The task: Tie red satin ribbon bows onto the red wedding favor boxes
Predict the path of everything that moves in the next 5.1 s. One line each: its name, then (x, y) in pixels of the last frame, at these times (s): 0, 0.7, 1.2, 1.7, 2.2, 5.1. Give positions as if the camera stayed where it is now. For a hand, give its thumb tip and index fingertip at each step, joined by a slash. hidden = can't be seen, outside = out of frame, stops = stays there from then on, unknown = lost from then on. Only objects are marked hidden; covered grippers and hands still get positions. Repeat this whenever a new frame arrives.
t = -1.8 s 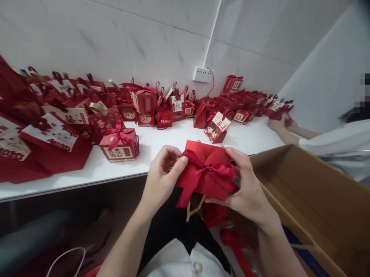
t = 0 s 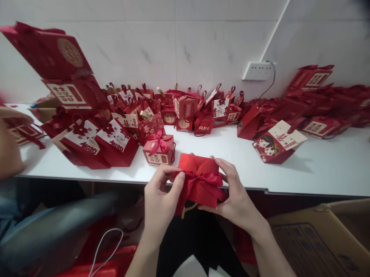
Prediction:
red gift box with bow and gold rope handles: (199, 182) (195, 174) (192, 173) (188, 174) (193, 171) (226, 163)
left hand: (182, 174)/(182, 175) (194, 191)/(201, 190) (194, 187)/(199, 185) (188, 190)/(196, 192) (196, 188)/(205, 188) (211, 192)/(218, 178)
right hand: (200, 204)/(215, 159) (196, 192)/(214, 155) (194, 191)/(212, 154) (195, 190)/(210, 154) (204, 184)/(218, 152) (244, 166)/(220, 159)

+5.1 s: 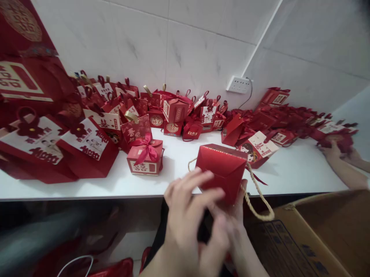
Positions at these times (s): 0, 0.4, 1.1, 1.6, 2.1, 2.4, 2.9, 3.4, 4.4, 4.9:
red gift box with bow and gold rope handles: (221, 173) (214, 178) (217, 198) (233, 207) (253, 196) (358, 203) outside outside (336, 264) (337, 260)
left hand: (217, 211)/(225, 195) (184, 192)/(174, 164) (205, 219)/(213, 220) (223, 230)/(230, 251) (166, 175)/(166, 180) (233, 183)/(230, 189) (312, 208)/(299, 190) (301, 208)/(294, 199) (290, 205)/(276, 193) (301, 220)/(282, 203)
right hand: (240, 177)/(214, 168) (230, 186)/(222, 167) (200, 212)/(243, 176) (205, 217)/(250, 182) (249, 205)/(238, 171) (315, 198)/(268, 188) outside outside (305, 269)/(313, 258) unknown

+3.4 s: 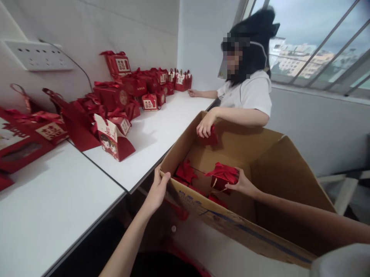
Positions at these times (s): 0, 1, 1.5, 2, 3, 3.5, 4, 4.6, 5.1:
red gift box with bow and gold rope handles: (224, 178) (205, 180) (197, 187) hidden hidden hidden hidden hidden hidden
left hand: (168, 171)/(167, 163) (166, 172)/(160, 165) (171, 182)/(165, 172) unknown
right hand: (224, 184)/(231, 168) (206, 190)/(208, 175) unknown

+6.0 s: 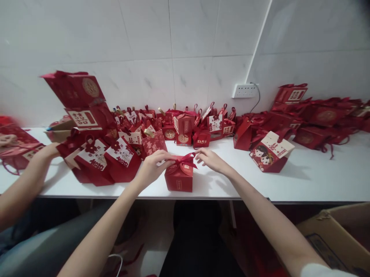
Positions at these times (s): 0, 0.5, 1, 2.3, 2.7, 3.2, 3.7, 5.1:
small red favor box with satin ribbon: (180, 174) (178, 176) (180, 161) (173, 183) (174, 180) (177, 181) (179, 182) (184, 181)
left hand: (173, 161)/(176, 161) (174, 144)/(173, 149) (162, 134)/(161, 141) (147, 75)/(148, 89) (169, 159)/(170, 159) (173, 167)/(175, 168) (174, 165)/(178, 165) (171, 152)/(171, 155)
right hand: (197, 154)/(195, 157) (187, 158)/(191, 162) (196, 132)/(200, 136) (165, 98)/(163, 92) (183, 151)/(177, 151) (179, 167)/(179, 171) (182, 166)/(182, 167) (189, 163)/(189, 163)

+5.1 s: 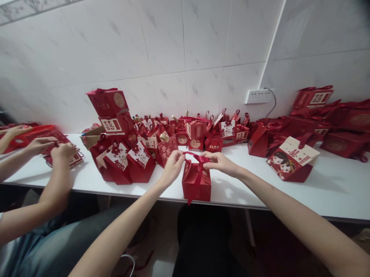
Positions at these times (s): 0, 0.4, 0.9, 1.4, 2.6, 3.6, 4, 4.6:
small red favor box with satin ribbon: (197, 182) (197, 181) (198, 179) (199, 177) (200, 145) (204, 146) (207, 149) (209, 146)
left hand: (184, 155)/(184, 158) (182, 130)/(181, 133) (193, 114)/(189, 117) (190, 108)/(187, 109) (199, 104)/(198, 107) (202, 111)/(203, 110) (201, 111)/(201, 111) (200, 111)/(200, 112)
right hand: (201, 166)/(201, 166) (202, 127)/(208, 140) (205, 155)/(217, 172) (203, 150)/(207, 154) (202, 118)/(198, 115) (207, 110)/(210, 115) (210, 108)/(216, 114) (215, 107)/(221, 111)

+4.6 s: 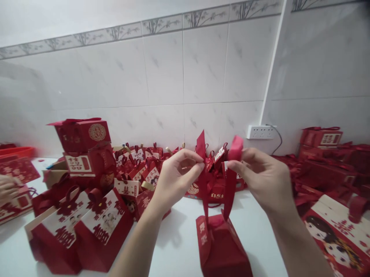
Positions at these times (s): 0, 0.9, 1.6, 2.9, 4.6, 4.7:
small red favor box with satin ribbon: (222, 248) (211, 252) (211, 253) (215, 245) (220, 236) (218, 244)
left hand: (203, 164)/(202, 165) (198, 164)/(194, 157) (198, 162)/(196, 162) (222, 181)/(220, 187) (204, 174)/(203, 174) (209, 171)/(206, 183)
right hand: (227, 162)/(235, 167) (220, 181)/(229, 184) (216, 176)/(224, 179) (213, 184)/(226, 168) (208, 185)/(209, 181) (209, 185)/(210, 181)

